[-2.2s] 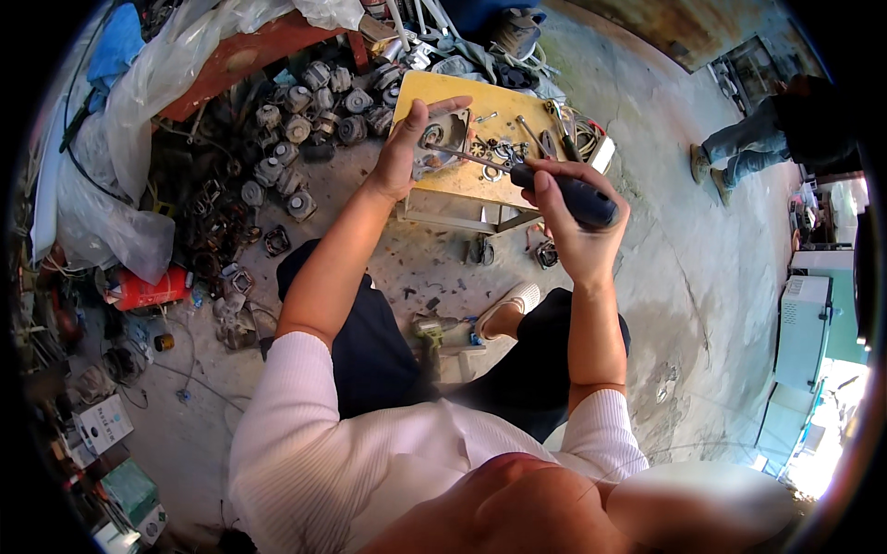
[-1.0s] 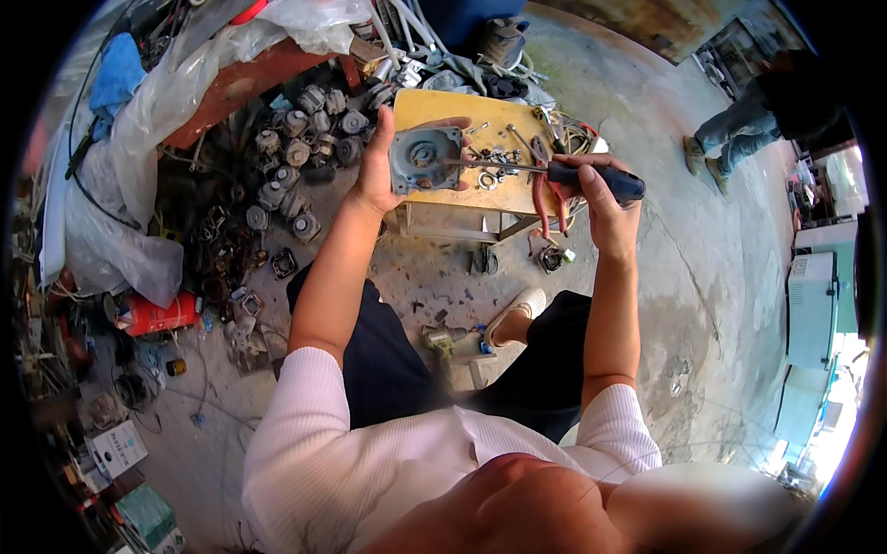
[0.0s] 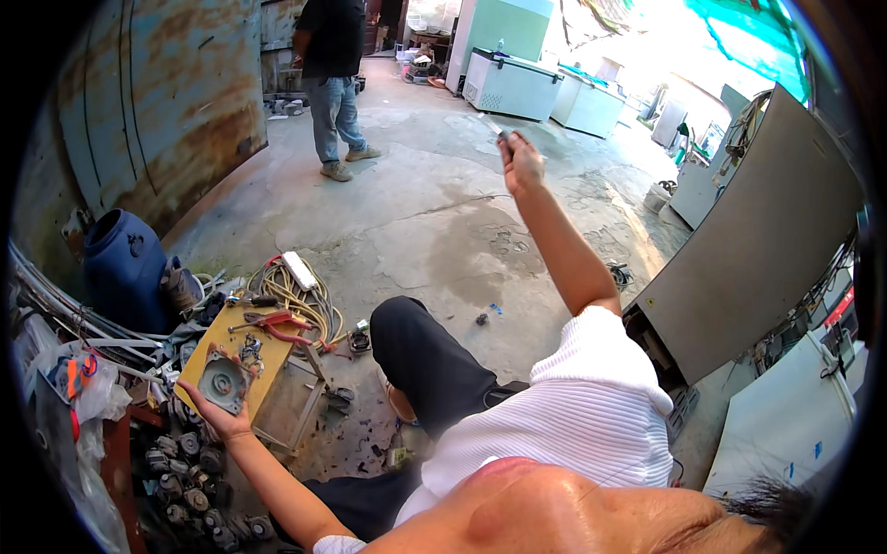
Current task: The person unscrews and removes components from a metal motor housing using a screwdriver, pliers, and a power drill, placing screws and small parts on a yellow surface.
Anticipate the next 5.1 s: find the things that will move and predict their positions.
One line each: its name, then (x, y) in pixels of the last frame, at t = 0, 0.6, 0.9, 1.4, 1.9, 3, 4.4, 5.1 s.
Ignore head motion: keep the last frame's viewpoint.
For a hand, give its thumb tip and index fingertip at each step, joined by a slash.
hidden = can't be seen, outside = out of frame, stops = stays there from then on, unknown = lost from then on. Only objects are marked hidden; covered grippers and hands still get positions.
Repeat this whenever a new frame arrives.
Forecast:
black-handled screwdriver: (500, 136) (445, 163) (422, 166) (457, 96) (368, 134) (281, 340) (288, 351) (305, 353)
right hand: (510, 132)/(512, 128) (436, 180)/(436, 168) (415, 190)/(415, 174) (445, 91)/(445, 93) (364, 136)/(360, 143) (295, 333)/(281, 324) (303, 345)/(292, 337) (316, 330)/(312, 342)

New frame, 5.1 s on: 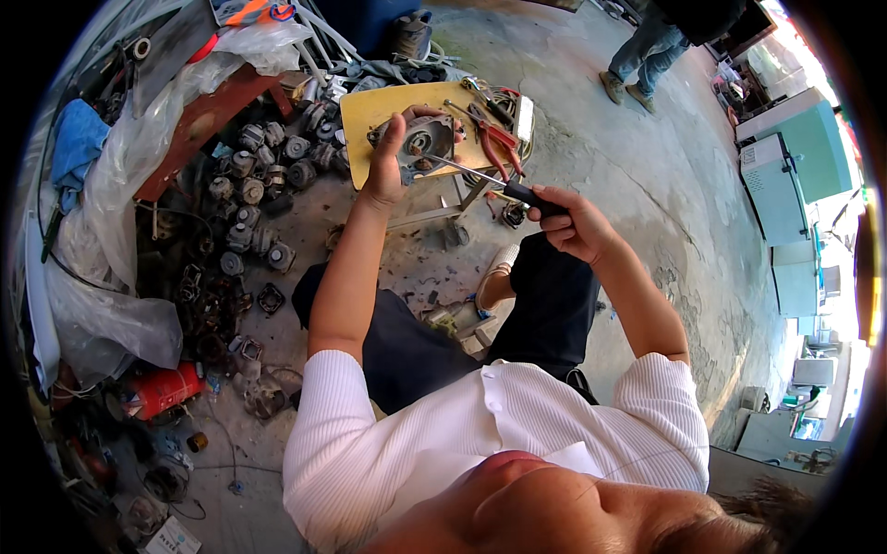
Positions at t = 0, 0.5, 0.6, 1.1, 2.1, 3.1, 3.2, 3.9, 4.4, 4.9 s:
square metal motor end cover: (424, 144) (420, 142) (418, 142) (418, 142) (451, 196) (376, 110) stops
black-handled screwdriver: (510, 188) (506, 188) (512, 186) (525, 184) (533, 231) (518, 94) (519, 94) (506, 104) (519, 100) (521, 101)
small silver metal coupler: hidden hidden hidden hidden (406, 141) (406, 141) (406, 141) (377, 131) (370, 136) (381, 145)
left hand: (390, 111)/(442, 115) (364, 102)/(440, 104) (365, 101)/(440, 105) (391, 105)/(436, 113) (475, 213)/(454, 178) (395, 111)/(353, 96) (402, 123)/(359, 101) (407, 145)/(370, 126) (399, 149)/(368, 136) (405, 163)/(365, 127)
right hand: (541, 185)/(524, 189) (532, 196)/(517, 184) (535, 195)/(522, 183) (544, 198)/(536, 182) (543, 241)/(538, 226) (530, 111)/(516, 106) (529, 111)/(516, 106) (521, 120)/(503, 115) (528, 114)/(519, 105) (530, 115)/(523, 106)

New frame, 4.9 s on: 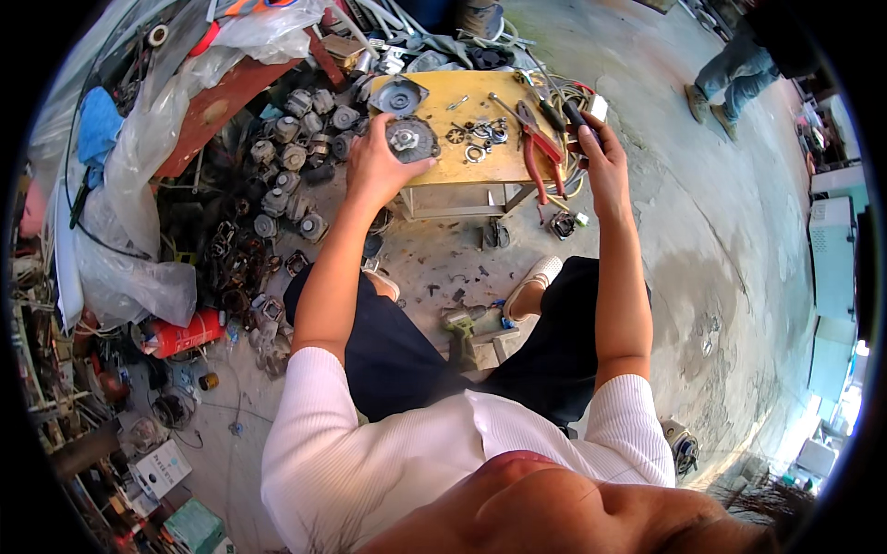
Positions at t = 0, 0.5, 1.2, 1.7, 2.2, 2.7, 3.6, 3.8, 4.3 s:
black-handled screwdriver: (570, 109) (565, 114) (547, 121) hidden hidden hidden (535, 107) stops
green cordless drill: (462, 323) (462, 323) (462, 323) (462, 323) (462, 323) (461, 320) (553, 186) (548, 160) (543, 183)
small silver metal coupler: (403, 140) (416, 138) (415, 142) (424, 150) hidden hidden (430, 140) (431, 148) (427, 147)
left hand: (430, 162)/(389, 117) (435, 163)/(403, 117) (422, 165)/(408, 115) (430, 166)/(417, 108) (432, 160)/(402, 110) (424, 162)/(405, 119) (430, 153)/(420, 126) (436, 162)/(421, 132) (433, 160)/(418, 136)
right hand: (583, 126)/(579, 112) (570, 129)/(577, 112) (555, 137)/(560, 130) (589, 116)/(593, 118) (457, 321)/(461, 308) (449, 348)/(477, 327) (518, 224)/(518, 200) (521, 188)/(519, 177) (521, 219)/(520, 205)

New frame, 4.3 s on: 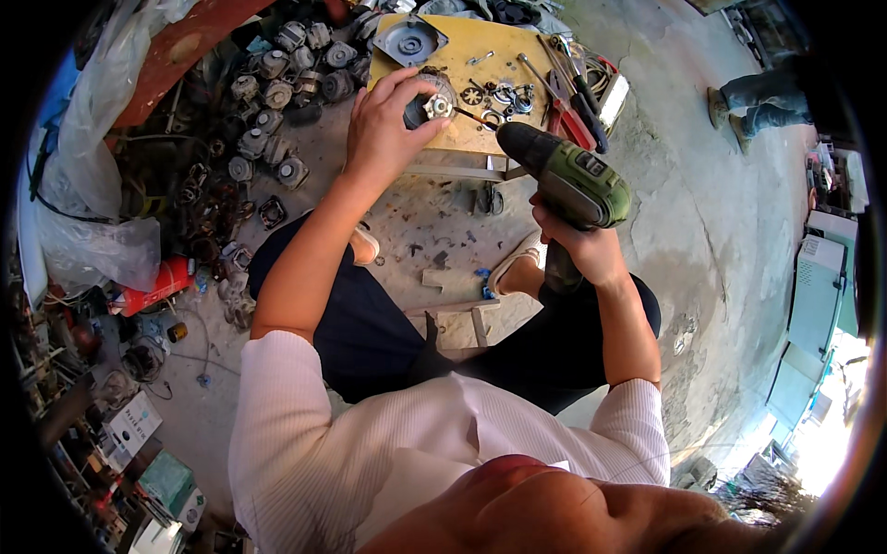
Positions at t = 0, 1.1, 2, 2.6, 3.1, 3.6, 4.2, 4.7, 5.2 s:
green cordless drill: (575, 180) (562, 171) (564, 156) (567, 160) (570, 160) (578, 166) (585, 158) (585, 190) (439, 254)
left hand: (442, 121)/(429, 91) (444, 119)/(430, 92) (450, 119)/(441, 96) (450, 119)/(441, 95) (449, 118)/(440, 94) (449, 117)/(439, 90) (451, 112)/(447, 87) (438, 117)/(442, 89) (441, 116)/(441, 78)
right hand: (538, 212)/(539, 195) (531, 204)/(529, 188) (543, 191)/(547, 181) (541, 197)/(545, 186) (541, 199)/(544, 185) (544, 202)/(547, 189) (546, 186)/(548, 181) (546, 224)/(546, 209) (466, 271)/(468, 255)

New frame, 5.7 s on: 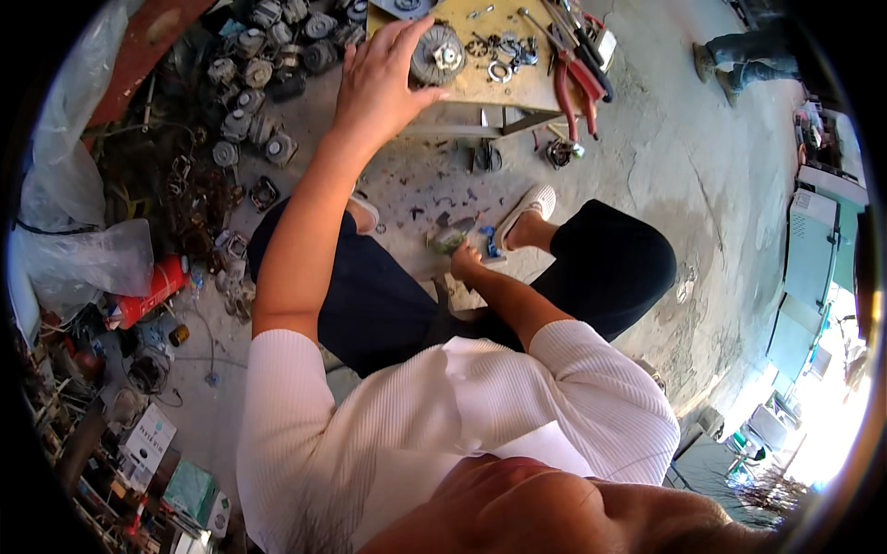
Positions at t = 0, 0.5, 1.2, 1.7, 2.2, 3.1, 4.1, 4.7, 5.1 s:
round motor rotor with housing: (437, 55) (438, 51) (439, 44) (439, 45) (444, 44) (438, 50) (404, 41) (416, 20) (445, 14)
small silver metal coupler: (446, 58) (451, 55) (448, 51) (448, 52) (454, 49) (451, 50) (455, 184) hidden hidden
left hand: (437, 80)/(430, 21) (436, 81)/(434, 27) (447, 68)/(444, 30) (439, 67)/(447, 35) (446, 68)/(444, 31) (435, 76)/(431, 16) (418, 65)/(387, 10) (444, 34)/outside outside/(451, 14)
right hand: (454, 255)/(463, 240) (469, 93)/(471, 76) (457, 61)/(463, 47) (454, 62)/(466, 51) (495, 39)/(494, 38) (445, 67)/(458, 38) (459, 204)/(459, 199) (619, 107)/(625, 107) (578, 44)/(579, 24)

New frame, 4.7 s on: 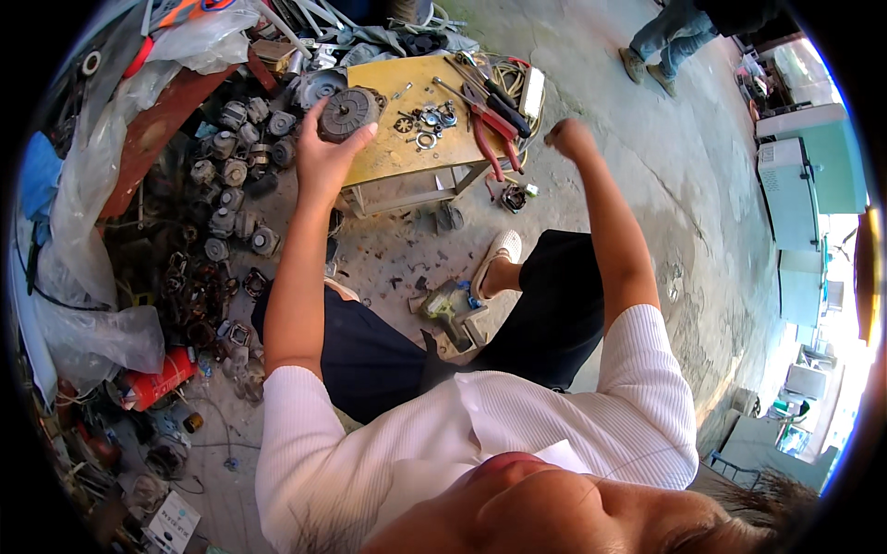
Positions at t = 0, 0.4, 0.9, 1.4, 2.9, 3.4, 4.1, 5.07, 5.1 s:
round motor rotor with housing: (349, 115) (370, 105) (412, 124) (412, 127) (405, 152) stops
left hand: (372, 123)/(345, 97) (333, 99)/(376, 103) (399, 119)/(417, 117) (425, 148)/(403, 109) (425, 180)/(390, 112) stops
right hand: (551, 140)/(557, 138) (480, 99)/(479, 80) (413, 148)/(421, 110) (424, 133)/(414, 131) (415, 154)/(400, 159) (415, 154)/(391, 155) stops

